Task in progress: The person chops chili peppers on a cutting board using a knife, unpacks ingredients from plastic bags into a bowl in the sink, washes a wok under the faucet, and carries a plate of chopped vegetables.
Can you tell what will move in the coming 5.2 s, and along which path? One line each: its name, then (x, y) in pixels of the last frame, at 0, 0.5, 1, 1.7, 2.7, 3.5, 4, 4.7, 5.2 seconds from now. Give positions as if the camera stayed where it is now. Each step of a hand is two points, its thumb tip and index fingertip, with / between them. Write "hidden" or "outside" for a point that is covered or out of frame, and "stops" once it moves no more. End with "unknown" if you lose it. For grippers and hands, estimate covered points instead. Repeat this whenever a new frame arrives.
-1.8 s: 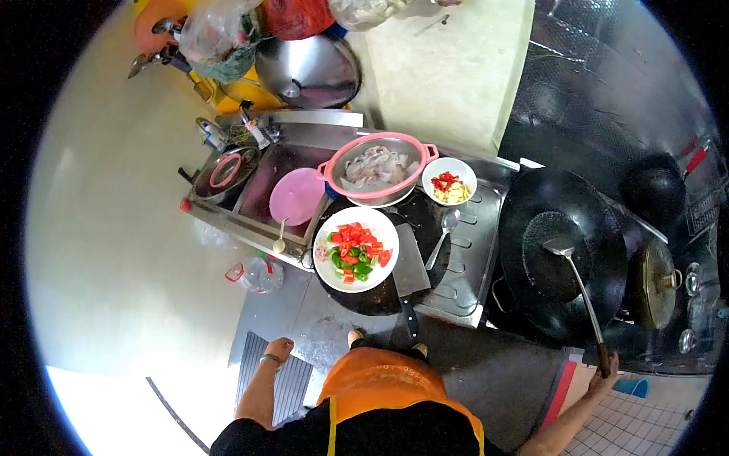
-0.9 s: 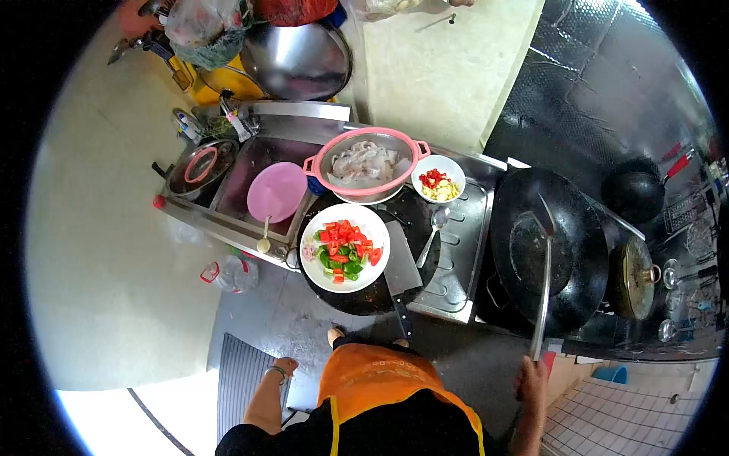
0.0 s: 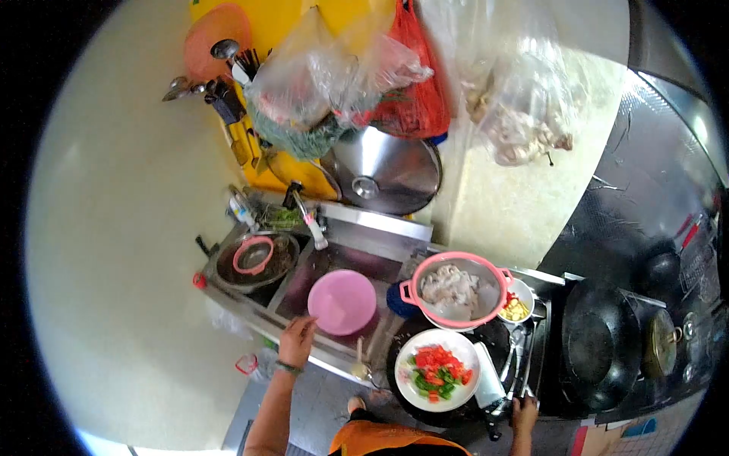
long metal spatula with wooden handle: (529, 359) (526, 358) (533, 351) (500, 355) stops
red plastic bag: (415, 91) (424, 83) (428, 45) (313, 266) (220, 280) (269, 333) (265, 332) (257, 302) (263, 311)
clear plastic bag: hidden hidden hidden hidden hidden (224, 282) (271, 255) (286, 285) (301, 301)
dark shredded preserved vegetables: hidden hidden hidden hidden hidden (221, 287) (267, 254) (286, 271) (300, 297)
left hand: (315, 328)/(317, 320) (424, 54)/(401, 49) outside (283, 228)/(292, 225) (188, 276)/(198, 278) (249, 337)/(249, 317) (235, 318)/(236, 320) (282, 298)/(286, 286) (285, 305)/(286, 300)
right hand: (517, 402)/(528, 396) (509, 407)/(515, 407) (511, 392)/(510, 391) (337, 315)/(343, 312) (251, 285)/(257, 279) (235, 274)/(237, 277) (276, 248)/(278, 250) (290, 287)/(289, 287) (318, 303)/(318, 302)

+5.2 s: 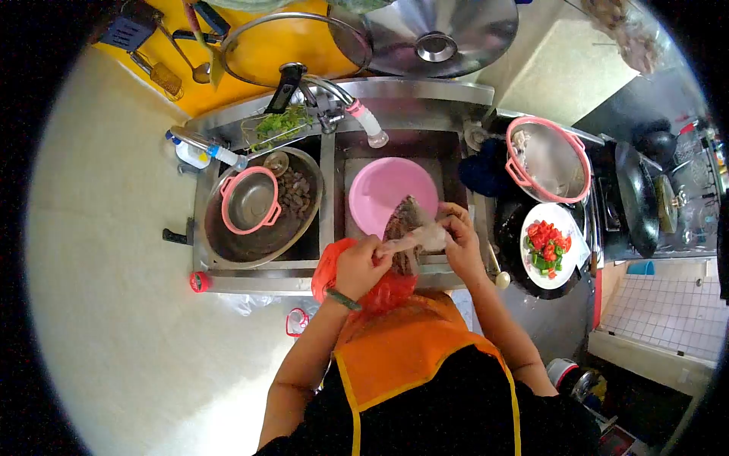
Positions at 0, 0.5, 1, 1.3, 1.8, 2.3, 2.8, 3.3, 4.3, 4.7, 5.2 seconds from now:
red plastic bag: (355, 279) (348, 292) (349, 291) (324, 286) (321, 284) (352, 269) (360, 265) (353, 270) (348, 276) stops
clear plastic bag: (408, 236) (398, 260) (395, 243) (393, 237) (406, 223) (404, 199) (400, 187) (390, 188) (386, 188) (390, 180) (389, 194)
dark shredded preserved vegetables: (404, 231) (395, 271) (400, 266) (391, 256) (397, 240) (400, 203) (396, 203) (390, 201) (393, 215) stops
left hand: (386, 253)/(383, 245) (352, 245)/(355, 234) (341, 242)/(342, 233) (383, 272)/(358, 254) (379, 253)/(372, 245) (388, 181)/(381, 187) (388, 168)/(386, 173) (358, 175)/(351, 178) (345, 182)/(347, 189) (355, 189)/(349, 178) (348, 182)/(343, 176)
right hand: (439, 229)/(436, 227) (432, 239)/(428, 243) (448, 224)/(442, 226) (435, 215)/(423, 215) (437, 197)/(425, 194) (432, 181)/(431, 179) (408, 195)/(415, 192) (415, 187)/(418, 185) (421, 176)/(415, 175) (419, 171)/(413, 175) (418, 176)/(422, 183)

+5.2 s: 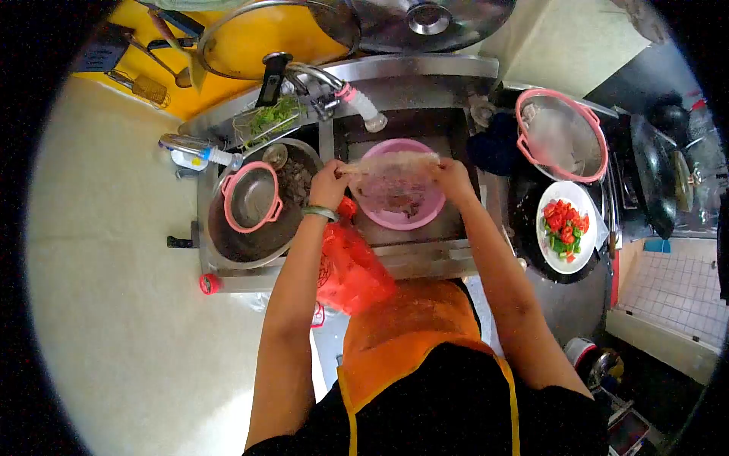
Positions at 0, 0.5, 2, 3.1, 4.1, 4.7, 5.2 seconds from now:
clear plastic bag: (393, 180) (392, 186) (411, 167) (419, 173) (421, 151) (411, 176) (394, 230)
left hand: (349, 172)/(343, 164) (357, 170)/(349, 164) (390, 178)/(386, 171) (378, 179)/(380, 170) (375, 173)/(377, 170) (366, 189)/(369, 179) (379, 223)/(390, 211)
right hand: (423, 160)/(428, 166) (428, 166)/(432, 168) (448, 143)/(443, 140) (451, 149)/(456, 145) (466, 114)/(477, 104) (443, 173)/(444, 162) (402, 279)/(390, 268)

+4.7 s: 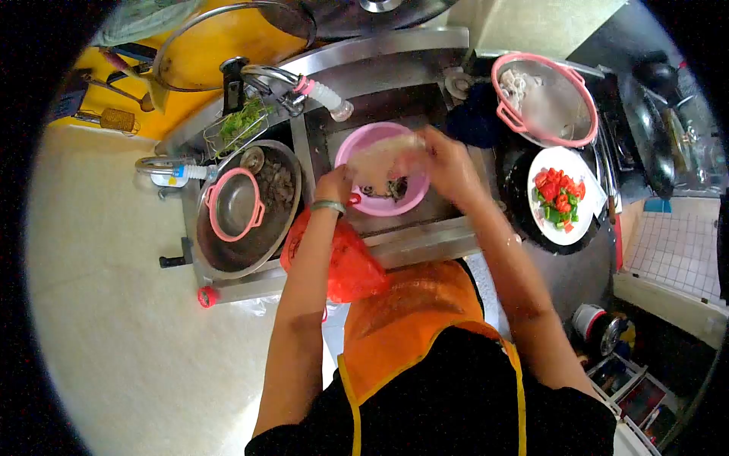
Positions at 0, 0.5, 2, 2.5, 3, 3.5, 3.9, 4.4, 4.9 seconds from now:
red plastic bag: (347, 262) (341, 281) (339, 273) (341, 275) (298, 289) (368, 345) (369, 368) (326, 289) hidden
clear plastic bag: (387, 161) (376, 219) (385, 197) (378, 196) (339, 274) (362, 317) (328, 254) hidden hidden
left hand: (345, 180)/(346, 169) (360, 214)/(371, 199) (370, 213)/(383, 206) (364, 205)/(373, 195) (334, 281)/(317, 257) (365, 358)/(363, 359) (370, 374)/(367, 379) (328, 324)/(317, 314) (360, 352)/(356, 343)
right hand: (416, 154)/(417, 141) (389, 270)/(375, 259) (389, 160)/(394, 163) (392, 155)/(393, 153) (345, 291)/(341, 259) (366, 320)/(362, 312) (345, 258)/(349, 254) (338, 291)/(340, 290) (420, 308)/(424, 302)

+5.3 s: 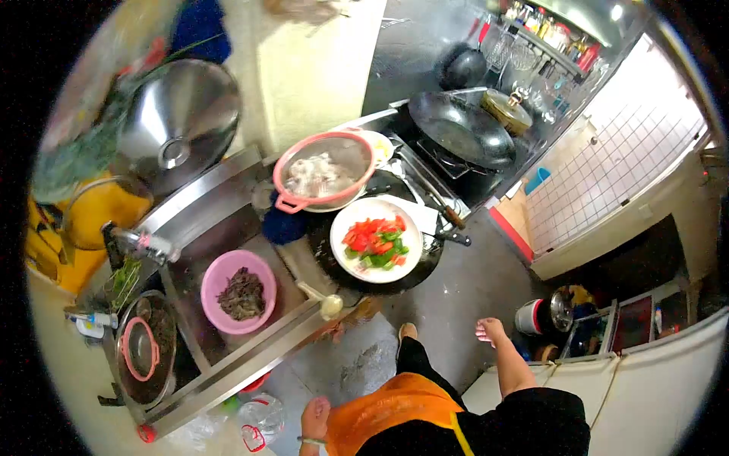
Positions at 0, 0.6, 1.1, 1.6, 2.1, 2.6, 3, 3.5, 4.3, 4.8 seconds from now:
blue cloth: (282, 226) (282, 226) (282, 226) (297, 219) (291, 219) (296, 218) (294, 220) (303, 238) (250, 236) (276, 312)
dark grey cloth: hidden hidden hidden (287, 204) (283, 199) (286, 203) (285, 196) (294, 198) (246, 204) (248, 276)
round metal sink strainer: (265, 195) (265, 195) (265, 195) (265, 195) (265, 195) (265, 195) (252, 216) (260, 249) stops
left hand: (325, 406)/(324, 399) (296, 235)/(292, 236) (293, 221)/(284, 215) (302, 227)/(295, 220) (294, 222)/(294, 211) (297, 227)/(289, 217) (297, 219)/(283, 199) (299, 214)/(291, 204) (238, 229)/(235, 204) (261, 314)/(235, 276)
right hand: (477, 323)/(475, 326) (497, 206)/(494, 208) (460, 211)/(459, 216) (363, 195)/(363, 201) (349, 188)/(344, 202) (365, 179)/(356, 195) (364, 177)/(357, 192) (364, 176)/(356, 190) (360, 175)/(354, 198) (264, 261)/(244, 271)

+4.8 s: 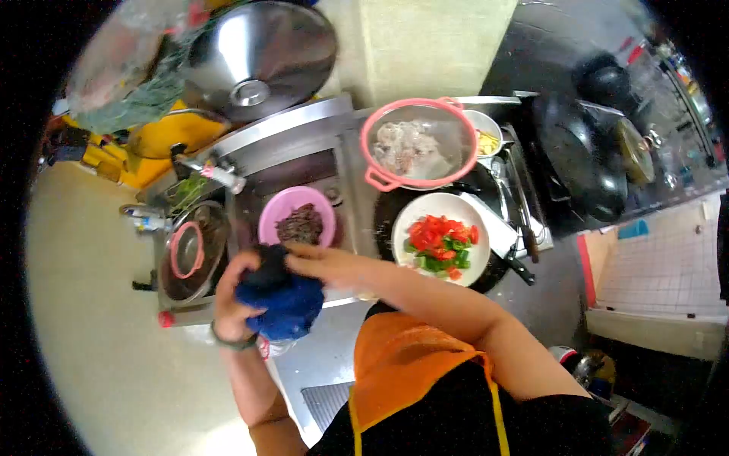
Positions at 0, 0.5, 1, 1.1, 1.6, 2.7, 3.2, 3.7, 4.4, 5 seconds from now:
blue cloth: (285, 308) (442, 364) (585, 245) (586, 237) (593, 221) (580, 228) (583, 222) (578, 220) (589, 213) (590, 208)
dark grey cloth: (269, 268) (434, 339) (623, 251) (615, 258) (622, 246) (593, 100) (591, 110) stops
left hand: (264, 313)/(256, 266) (432, 354)/(413, 335) (576, 269)/(573, 249) (576, 265)/(574, 248) (588, 243)/(587, 224) (565, 237)/(567, 220) (583, 229)/(568, 227) (573, 225)/(561, 222) (592, 225)/(575, 213) (594, 217)/(575, 209)
right hand: (286, 260)/(275, 251) (469, 348)/(458, 317) (624, 259)/(623, 241) (619, 265)/(614, 251) (632, 269)/(630, 261) (593, 90)/(590, 87) (592, 108)/(591, 104) stops

